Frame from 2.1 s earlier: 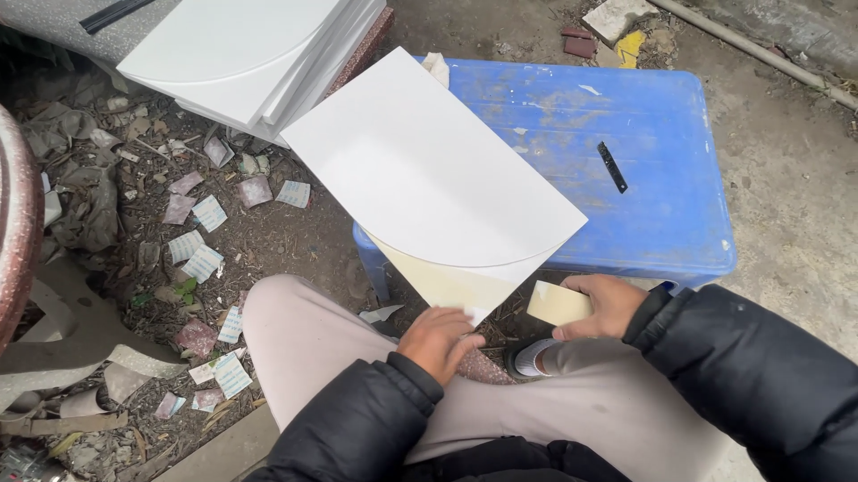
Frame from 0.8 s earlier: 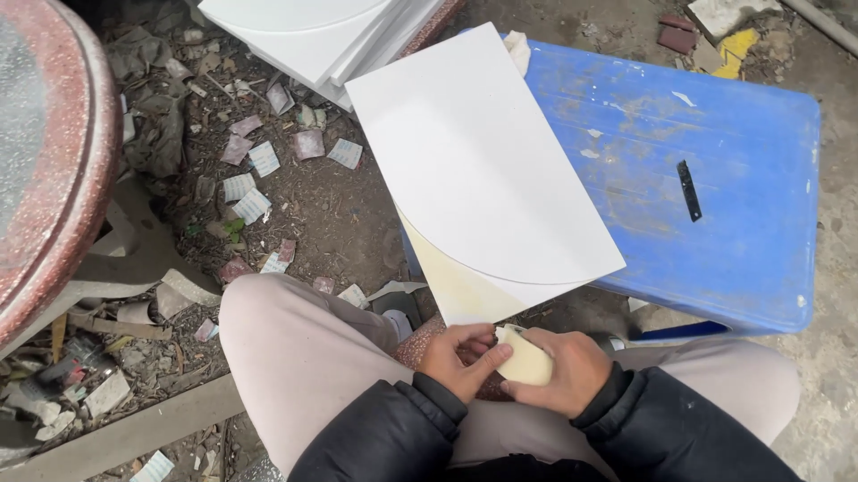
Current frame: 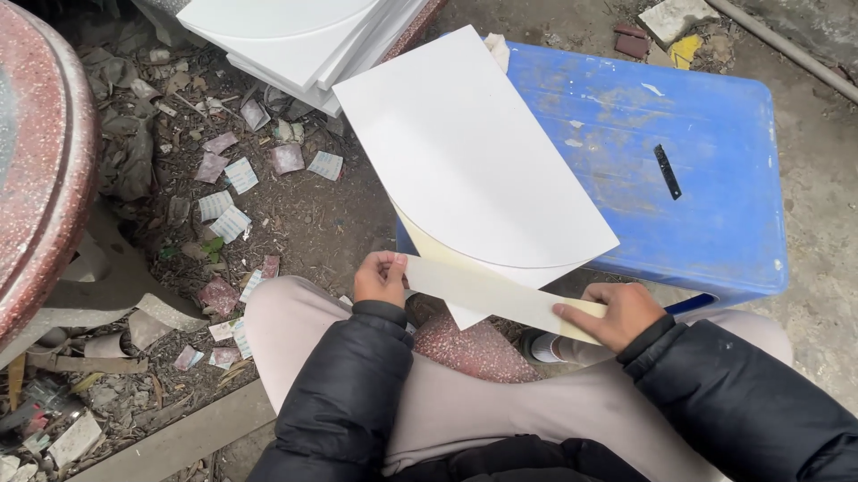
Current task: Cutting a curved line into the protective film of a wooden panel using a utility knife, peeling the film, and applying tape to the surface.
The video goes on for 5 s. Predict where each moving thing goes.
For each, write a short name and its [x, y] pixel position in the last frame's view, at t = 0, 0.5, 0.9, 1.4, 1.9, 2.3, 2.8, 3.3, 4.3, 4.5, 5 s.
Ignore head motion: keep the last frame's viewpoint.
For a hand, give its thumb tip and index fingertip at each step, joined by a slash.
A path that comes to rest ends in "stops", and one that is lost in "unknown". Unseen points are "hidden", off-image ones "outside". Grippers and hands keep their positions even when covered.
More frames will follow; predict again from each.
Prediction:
left hand: [399, 255]/[398, 259] [424, 249]/[409, 256] [429, 245]/[414, 253] [434, 242]/[417, 252] [435, 241]/[417, 250] [435, 241]/[417, 250] [435, 240]/[418, 249] [435, 241]/[398, 220] [473, 257]/[466, 257] [478, 259]/[471, 256] [481, 307]/[472, 271]
right hand: [559, 309]/[587, 318] [564, 290]/[593, 313] [561, 302]/[595, 318] [559, 305]/[591, 323] [558, 308]/[591, 325] [557, 309]/[589, 326] [557, 306]/[590, 325] [561, 302]/[591, 321] [561, 296]/[594, 318] [562, 298]/[594, 319] [567, 299]/[603, 323]

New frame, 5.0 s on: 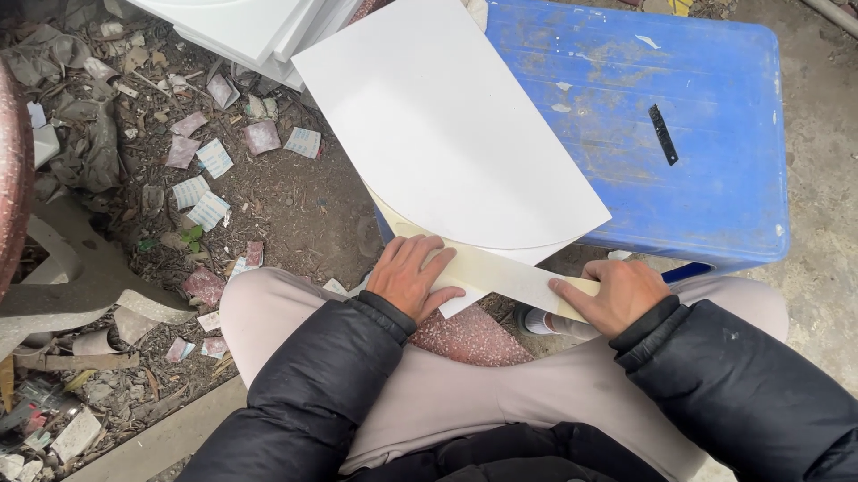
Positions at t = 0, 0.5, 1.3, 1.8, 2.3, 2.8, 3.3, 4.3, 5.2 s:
roll of masking tape: [582, 299] [587, 299] [607, 287] [588, 271] [581, 275] [582, 276] [583, 281] [560, 283] [554, 278]
left hand: [463, 290]/[452, 252] [471, 294]/[453, 238] [468, 264]/[455, 253] [418, 240]/[408, 243] [420, 237]/[409, 241] [420, 237]/[410, 239] [419, 239]/[405, 237] [436, 288]/[408, 230] [516, 270]/[520, 258]
right hand: [553, 277]/[591, 301] [558, 278]/[595, 301] [584, 283]/[617, 290] [562, 255]/[598, 275] [554, 261]/[588, 279] [553, 260]/[589, 280] [555, 263]/[589, 285] [545, 261]/[575, 290] [542, 256]/[558, 281]

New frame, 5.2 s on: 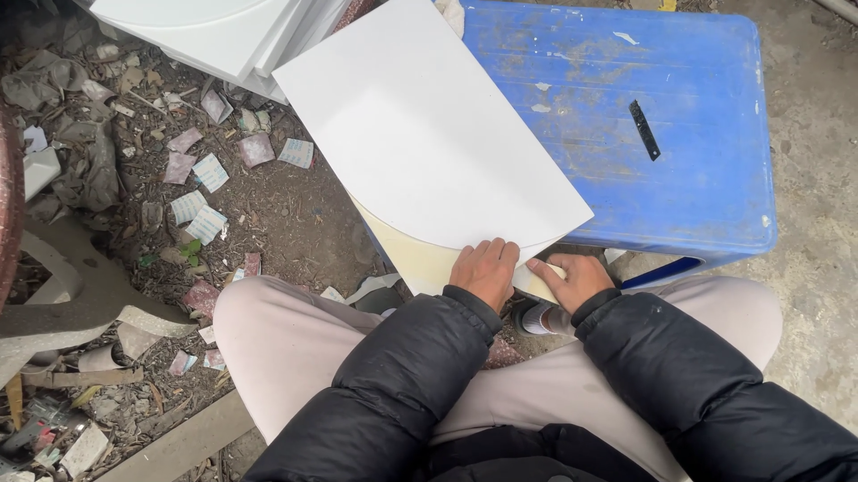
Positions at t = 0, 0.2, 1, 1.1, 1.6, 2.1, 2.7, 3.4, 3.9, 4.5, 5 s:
roll of masking tape: [544, 281] [547, 300] [558, 297] [558, 299] [560, 304] [558, 300] [568, 302] [539, 307] [548, 297] [591, 270] [588, 277]
left hand: [505, 275]/[508, 263] [521, 264]/[509, 260] [491, 273]/[484, 275] [490, 275]/[484, 275] [489, 278]/[483, 286] [493, 280]/[494, 276] [513, 260]/[511, 268] [509, 293]/[503, 292] [477, 280]/[473, 287] [443, 270]/[434, 282] [441, 268]/[432, 276]
right hand: [530, 259]/[548, 284] [540, 266]/[550, 277] [551, 273]/[574, 279] [551, 272]/[573, 278] [548, 274]/[571, 279] [539, 273]/[560, 287] [547, 289]/[574, 301] [516, 324]/[532, 309] [522, 290]/[547, 292] [563, 250]/[599, 267] [562, 257]/[595, 275]

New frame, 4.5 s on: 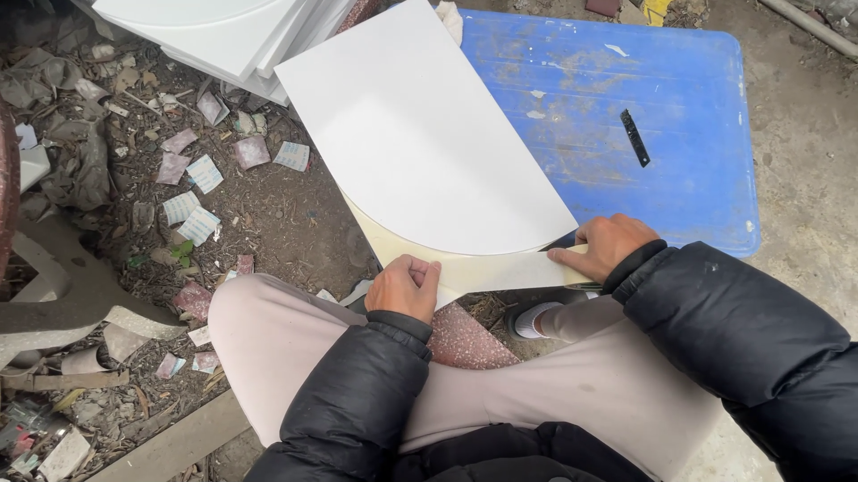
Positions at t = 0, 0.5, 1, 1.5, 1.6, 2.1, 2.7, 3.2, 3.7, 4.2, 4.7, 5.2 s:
roll of masking tape: [579, 266] [576, 274] [573, 274] [560, 276] [559, 276] [535, 272] [533, 273] [530, 297] [522, 296] [521, 296] [527, 304] [523, 317]
left hand: [436, 265]/[426, 277] [433, 263]/[424, 272] [431, 260]/[423, 268] [438, 265]/[443, 253] [409, 261]/[419, 251] [478, 310]/[463, 278] [520, 284]/[505, 279] [510, 262]/[508, 265] [495, 283]/[490, 281] [486, 279]/[483, 280] [468, 292]/[471, 271] [471, 287]/[479, 264]
right hand: [552, 247]/[587, 263] [551, 254]/[583, 272] [549, 252]/[580, 272] [545, 252]/[573, 272] [544, 250]/[570, 272] [527, 250]/[539, 265] [528, 252]/[540, 262] [527, 266]/[540, 268] [525, 270]/[536, 273] [515, 270]/[525, 279] [527, 258]/[524, 255] [518, 268]/[520, 275]

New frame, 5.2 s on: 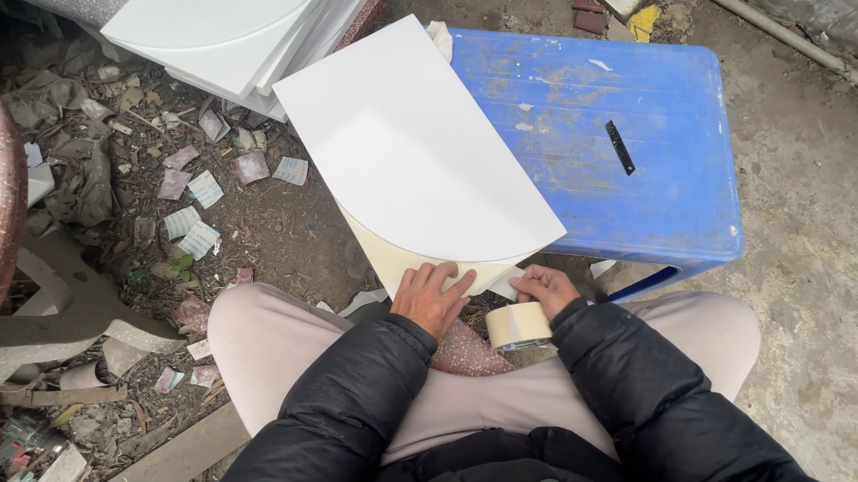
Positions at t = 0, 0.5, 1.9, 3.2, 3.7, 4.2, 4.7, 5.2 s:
roll of masking tape: [519, 327] [530, 328] [532, 327] [503, 331] [509, 329] [509, 330] [550, 332] [577, 336]
small torn piece of masking tape: [507, 284] [507, 285] [508, 283] [506, 278] [504, 278] [503, 279] [533, 279] [549, 271]
left hand: [466, 297]/[473, 274] [464, 295]/[472, 272] [485, 310]/[498, 269] [483, 291]/[486, 273] [477, 288]/[485, 274] [474, 285]/[483, 273] [489, 283]/[485, 275] [496, 279]/[508, 265]
right hand: [513, 278]/[514, 285] [519, 279]/[522, 289] [515, 268]/[514, 296] [490, 282]/[499, 295] [489, 282]/[502, 295] [488, 284]/[492, 293] [525, 287]/[532, 304] [553, 271]/[575, 309]

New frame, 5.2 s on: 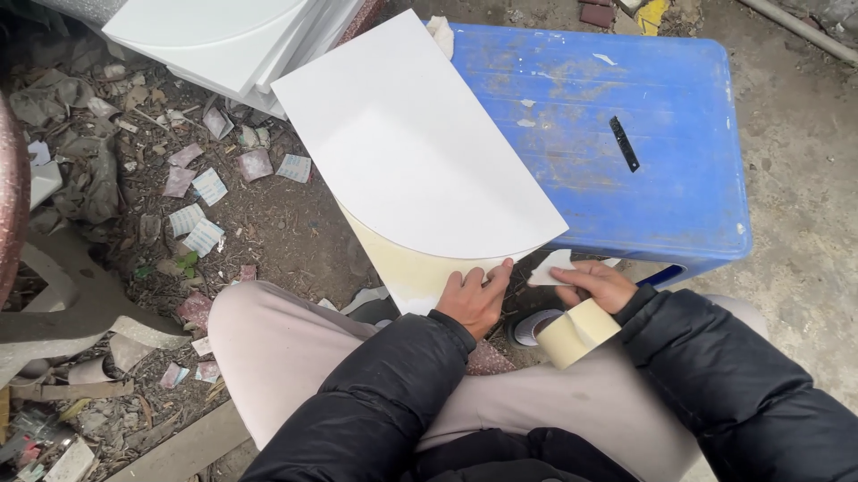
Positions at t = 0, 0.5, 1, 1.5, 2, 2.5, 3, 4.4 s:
roll of masking tape: [578, 333] [567, 336] [556, 318] [666, 197] stops
small torn piece of masking tape: [550, 268] [543, 256] [510, 280] [506, 298] [506, 290] [499, 276] stops
left hand: [495, 275]/[507, 262] [493, 301]/[494, 273] [506, 290]/[505, 299] [499, 291]/[483, 302] [504, 288]/[489, 283] [484, 267]/[476, 274] stops
right hand: [554, 267]/[576, 306] [553, 268]/[560, 289] [536, 273]/[530, 241] [623, 215]/[653, 184] [520, 284]/[518, 279] [516, 265]/[514, 271] stops

